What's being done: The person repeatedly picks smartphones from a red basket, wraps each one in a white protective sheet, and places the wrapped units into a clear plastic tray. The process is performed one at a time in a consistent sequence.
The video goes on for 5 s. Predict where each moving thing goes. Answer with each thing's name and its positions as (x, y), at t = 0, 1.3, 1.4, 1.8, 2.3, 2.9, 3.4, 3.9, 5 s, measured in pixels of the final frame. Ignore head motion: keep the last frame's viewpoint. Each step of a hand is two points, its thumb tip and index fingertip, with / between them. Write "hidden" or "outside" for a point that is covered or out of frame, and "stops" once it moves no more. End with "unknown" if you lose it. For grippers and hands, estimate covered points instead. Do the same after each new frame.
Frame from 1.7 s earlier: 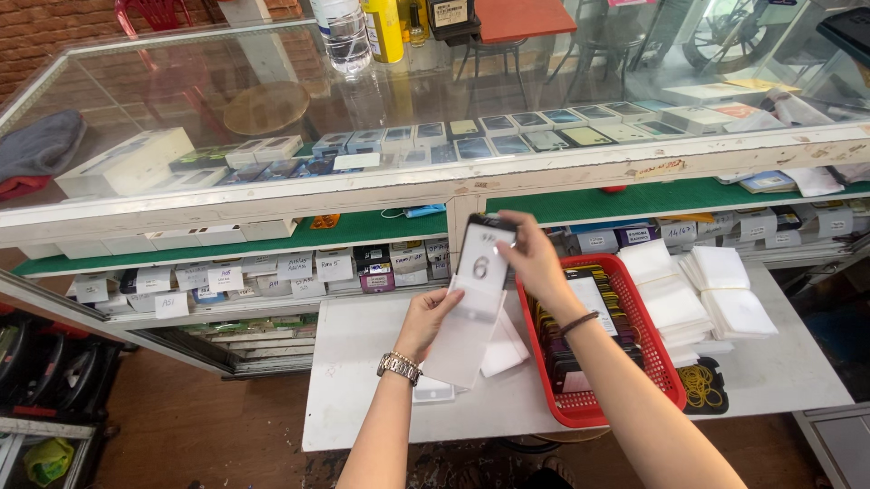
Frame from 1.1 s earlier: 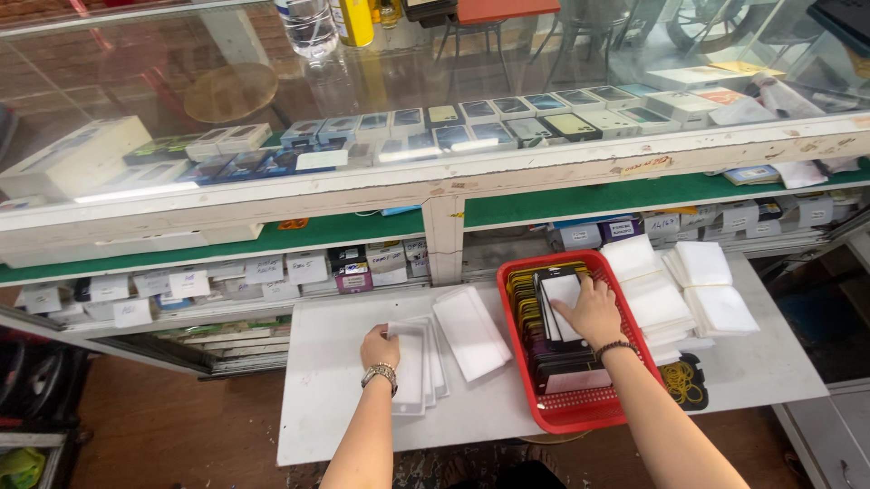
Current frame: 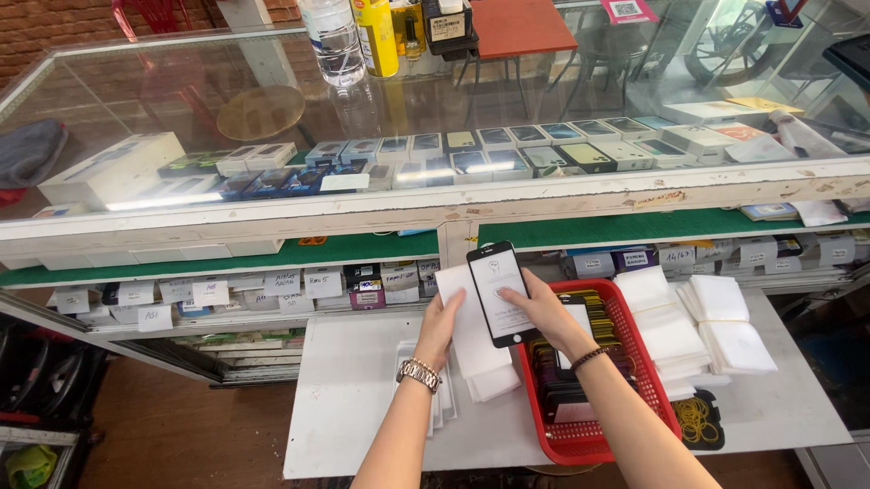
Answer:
black-framed screen protector: (502, 293) (458, 293) (459, 294) (451, 326) (415, 389) (417, 401) stops
white protective sleeve: (470, 321) (454, 389) (451, 391) (445, 404) (415, 389) (417, 401) stops
black-framed screen protector: (575, 323) (575, 323) (575, 323) (575, 323) (575, 323) (568, 332) (593, 318) (487, 304) (450, 304)
white protective sleeve: (495, 383) (495, 383) (495, 383) (495, 383) (495, 383) (483, 342) (462, 339) (446, 344) (433, 371)
left hand: (464, 291)/(467, 284) (435, 339)/(446, 344) (434, 339)/(445, 344) (437, 341)/(444, 351) (416, 329)/(413, 336) (486, 344)/(445, 335) (465, 335)/(457, 336) (433, 319)/(437, 332) (426, 342)/(436, 342)
right hand: (501, 290)/(499, 279) (465, 297)/(462, 277) (465, 296)/(464, 277) (465, 280)/(462, 262) (504, 311)/(504, 295) (547, 336)/(592, 304) (584, 317)/(584, 307) (488, 308)/(486, 288) (465, 280)/(464, 256)

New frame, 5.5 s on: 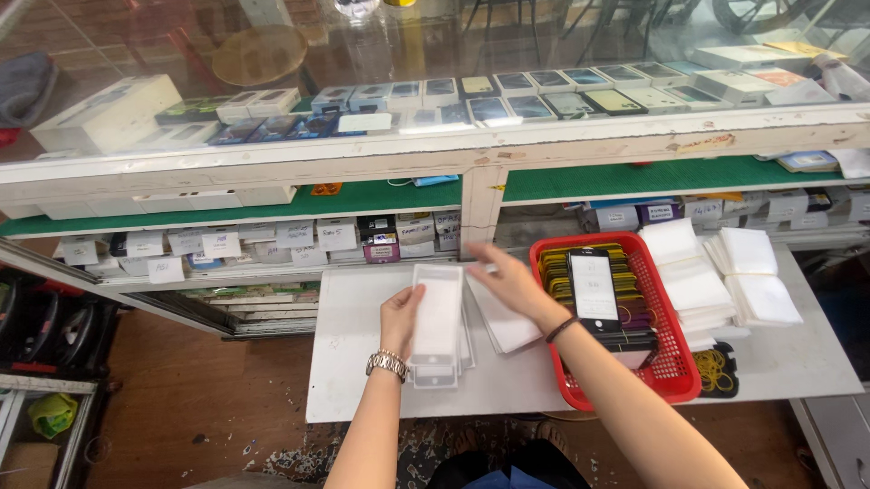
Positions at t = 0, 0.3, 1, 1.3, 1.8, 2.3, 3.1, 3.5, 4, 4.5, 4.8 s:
black-framed screen protector: (436, 316) (436, 340) (436, 347) (436, 347) (436, 347) (436, 347) hidden hidden hidden hidden hidden
white protective sleeve: (436, 316) (437, 340) (436, 347) (436, 347) (436, 347) (436, 347) hidden hidden hidden hidden hidden
black-framed screen protector: (593, 288) (595, 291) (618, 275) (632, 259) (505, 280) (493, 224) (435, 329) (433, 346) stops
white protective sleeve: (506, 318) (506, 318) (502, 300) (483, 292) (460, 297) (474, 305) (435, 325) (433, 346) stops
black-framed screen protector: hidden hidden hidden (601, 285) (601, 285) (601, 285) (601, 285) (599, 285) (593, 286) (577, 256) (513, 295)
white protective sleeve: hidden hidden hidden (515, 320) (515, 320) (515, 320) (515, 320) (515, 320) (505, 304) (493, 295) (474, 289)
left hand: (425, 280)/(431, 280) (422, 301)/(399, 279) (500, 306)/(479, 295) (479, 287)/(472, 288) (448, 269)/(450, 276) (478, 304)/(472, 301) (433, 286)/(439, 294) (427, 303)/(405, 301) (507, 301)/(468, 298) (496, 291)/(483, 297) (477, 289)/(472, 285)
right hand: (467, 268)/(464, 243) (566, 257)/(577, 237) (605, 269)/(617, 267) (627, 256)/(635, 237) (510, 273)/(505, 259) (495, 232)/(490, 211) (454, 276)/(445, 263) (561, 262)/(578, 245) (577, 284)/(622, 246) (577, 251)/(574, 240) (512, 288)/(505, 270)

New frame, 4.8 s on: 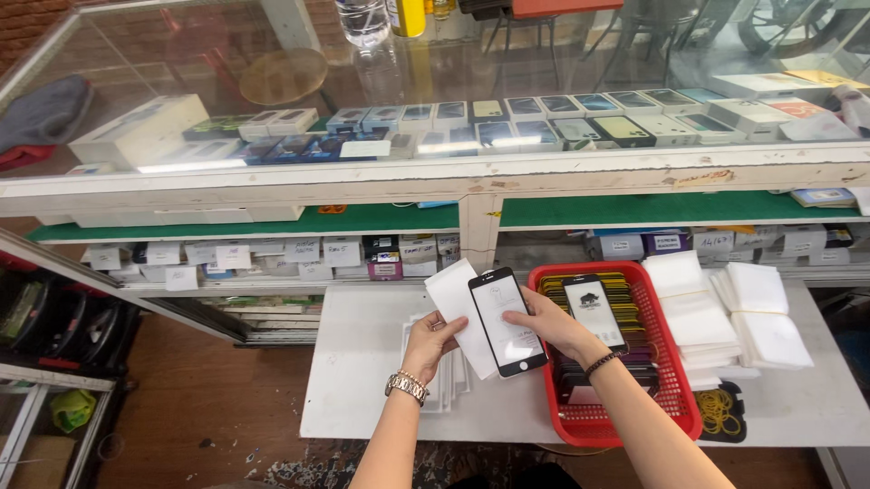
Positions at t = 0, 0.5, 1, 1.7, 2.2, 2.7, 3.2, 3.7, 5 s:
black-framed screen protector: (507, 322) (517, 335) (510, 356) (498, 255) (479, 265) (486, 264) (473, 296) (424, 361) (417, 345)
white protective sleeve: (465, 315) (463, 315) (411, 326) (442, 354) (452, 363) (463, 371) (447, 376) (423, 361) (417, 345)
screen protector with rhino logo: (593, 314) (593, 314) (593, 314) (593, 314) (593, 314) (593, 314) (593, 314) (593, 314) (524, 286)
white protective sleeve: hidden hidden (473, 383) (473, 383) (473, 383) (473, 383) (473, 383) (473, 383) (480, 327)
left hand: (468, 316)/(465, 310) (463, 316)/(467, 324) (410, 310)/(413, 305) (450, 325)/(451, 322) (461, 336)/(461, 330) (465, 337)/(471, 335) (451, 336)/(458, 335) (429, 318)/(419, 316) (478, 289)/(479, 303)
right hand: (504, 316)/(499, 297) (510, 329)/(511, 315) (504, 341)/(511, 324) (503, 260)/(507, 238) (488, 270)/(491, 250) (495, 269)/(499, 251) (487, 270)/(492, 241) (524, 289)/(537, 266) (521, 285)/(519, 265)

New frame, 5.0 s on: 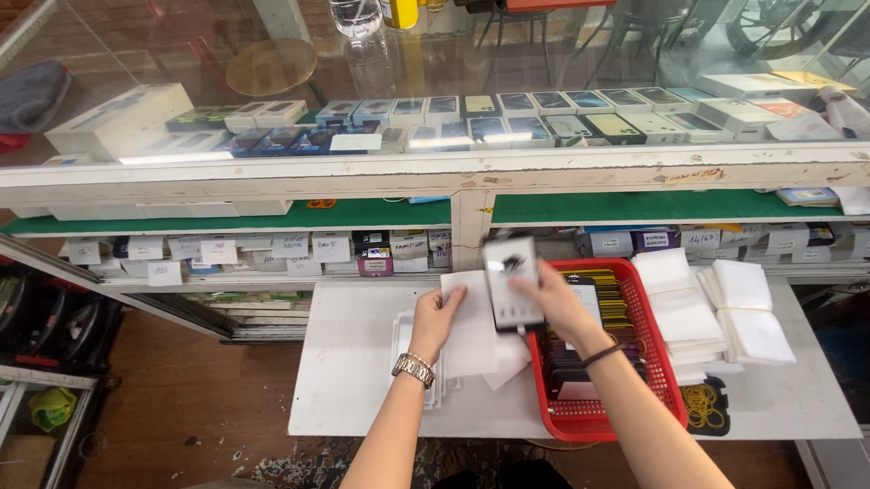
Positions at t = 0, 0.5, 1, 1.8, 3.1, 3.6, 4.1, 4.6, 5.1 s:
screen protector with rhino logo: (514, 283) (493, 246) (482, 260) (415, 354) (426, 382) (426, 382) (426, 382) (426, 382) hidden
white protective sleeve: (469, 323) (452, 347) (443, 357) (412, 356) (426, 382) (426, 382) (426, 382) (426, 382) hidden
black-framed screen protector: (583, 307) (583, 307) (583, 307) (583, 307) (503, 303) (502, 241) (503, 242) (486, 264) (414, 347)
white protective sleeve: (508, 360) (508, 360) (508, 360) (508, 360) (468, 323) (465, 333) (455, 344) (447, 351) (407, 348)
left hand: (468, 286)/(469, 299) (469, 320)/(468, 313) (451, 320)/(459, 318) (418, 309)/(417, 315) (461, 290)/(468, 295) (468, 323)/(467, 318) (462, 328)/(461, 320) (445, 317)/(454, 323) (415, 300)/(424, 301)
right hand: (510, 281)/(509, 261) (500, 250)/(499, 231) (491, 263)/(490, 242) (476, 298)/(479, 272) (505, 304)/(500, 285) (503, 251)/(503, 233) (503, 253)/(502, 236) (484, 276)/(484, 254) (432, 300)/(424, 281)

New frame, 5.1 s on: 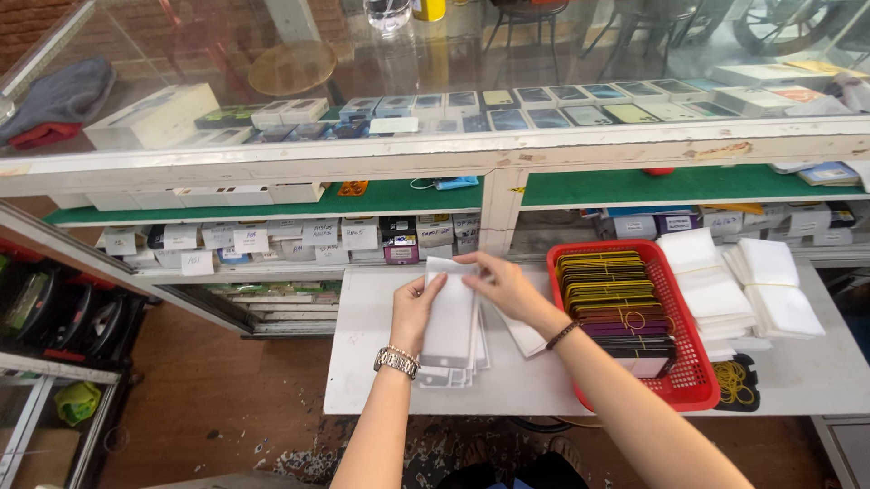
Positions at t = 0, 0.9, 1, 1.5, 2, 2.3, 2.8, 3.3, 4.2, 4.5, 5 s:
white protective sleeve: (449, 314) (451, 334) (450, 334) hidden hidden hidden hidden hidden hidden hidden hidden
stack of white-sleeved screen protectors: hidden (452, 340) (451, 339) (459, 305) (462, 320) (464, 307) (510, 277) (560, 308) (583, 305) (582, 302) (591, 321)
yellow rubber band: (633, 319) (633, 319) (633, 319) (633, 319) (633, 319) (633, 319) (633, 319) (635, 320) (613, 279) (600, 295) (639, 260)
left hand: (449, 275)/(457, 278) (452, 316)/(445, 331) (451, 316)/(442, 329) (456, 313)/(445, 286) (447, 294)/(449, 286) (451, 293)/(449, 285) (507, 270)/(499, 259) (556, 298)/(558, 296) (580, 293)/(582, 299) (576, 292)/(583, 295) (602, 318)/(578, 301)
right hand: (465, 275)/(457, 257) (449, 333)/(471, 320) (448, 333)/(470, 317) (463, 317)/(468, 282) (461, 333)/(462, 296) (465, 325)/(469, 289) (514, 269)/(516, 255) (635, 309)/(648, 306) (602, 285)/(590, 257) (598, 296)/(592, 301) (662, 230)/(635, 229)

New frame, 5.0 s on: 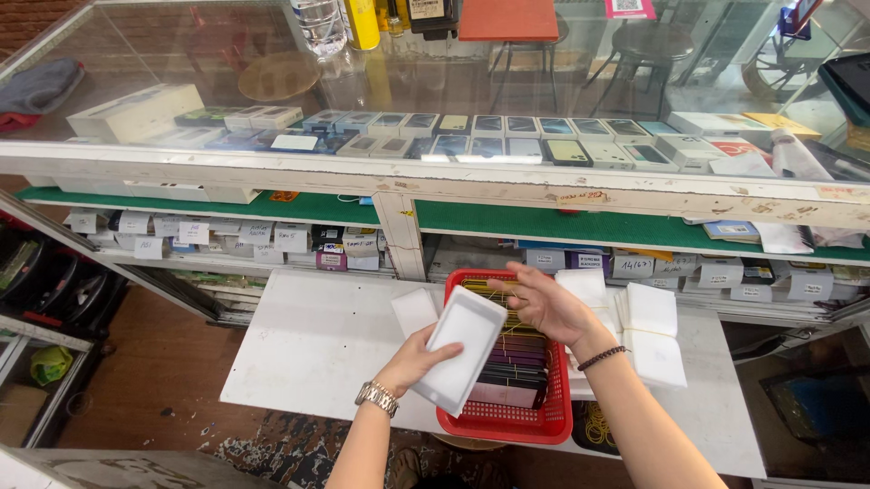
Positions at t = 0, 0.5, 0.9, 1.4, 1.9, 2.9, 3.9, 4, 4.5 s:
stack of white-sleeved screen protectors: (459, 349) (438, 352) (409, 337) (374, 302) (350, 191) (392, 150) stops
yellow rubber band: (506, 296) (468, 337) (413, 332) (375, 302) (351, 189) (393, 144) stops
banded bundle of black-framed screen protectors: (508, 382) (508, 382) (508, 382) (508, 382) (508, 382) (508, 382) (493, 385) (491, 383) (467, 333)
left hand: (462, 348)/(457, 329) (439, 343)/(436, 336) (392, 320)/(391, 326) (359, 290)/(361, 292) (337, 181)/(329, 165) (400, 238)/(379, 222) (489, 352)/(488, 354) (481, 343)/(481, 343) (454, 310)/(478, 314)
right hand: (525, 271)/(508, 266) (477, 331)/(480, 334) (445, 310)/(448, 306) (383, 300)/(386, 290) (365, 205)/(383, 176) (477, 210)/(470, 205) (503, 417)/(502, 397) (503, 415)/(502, 398) (472, 324)/(475, 320)

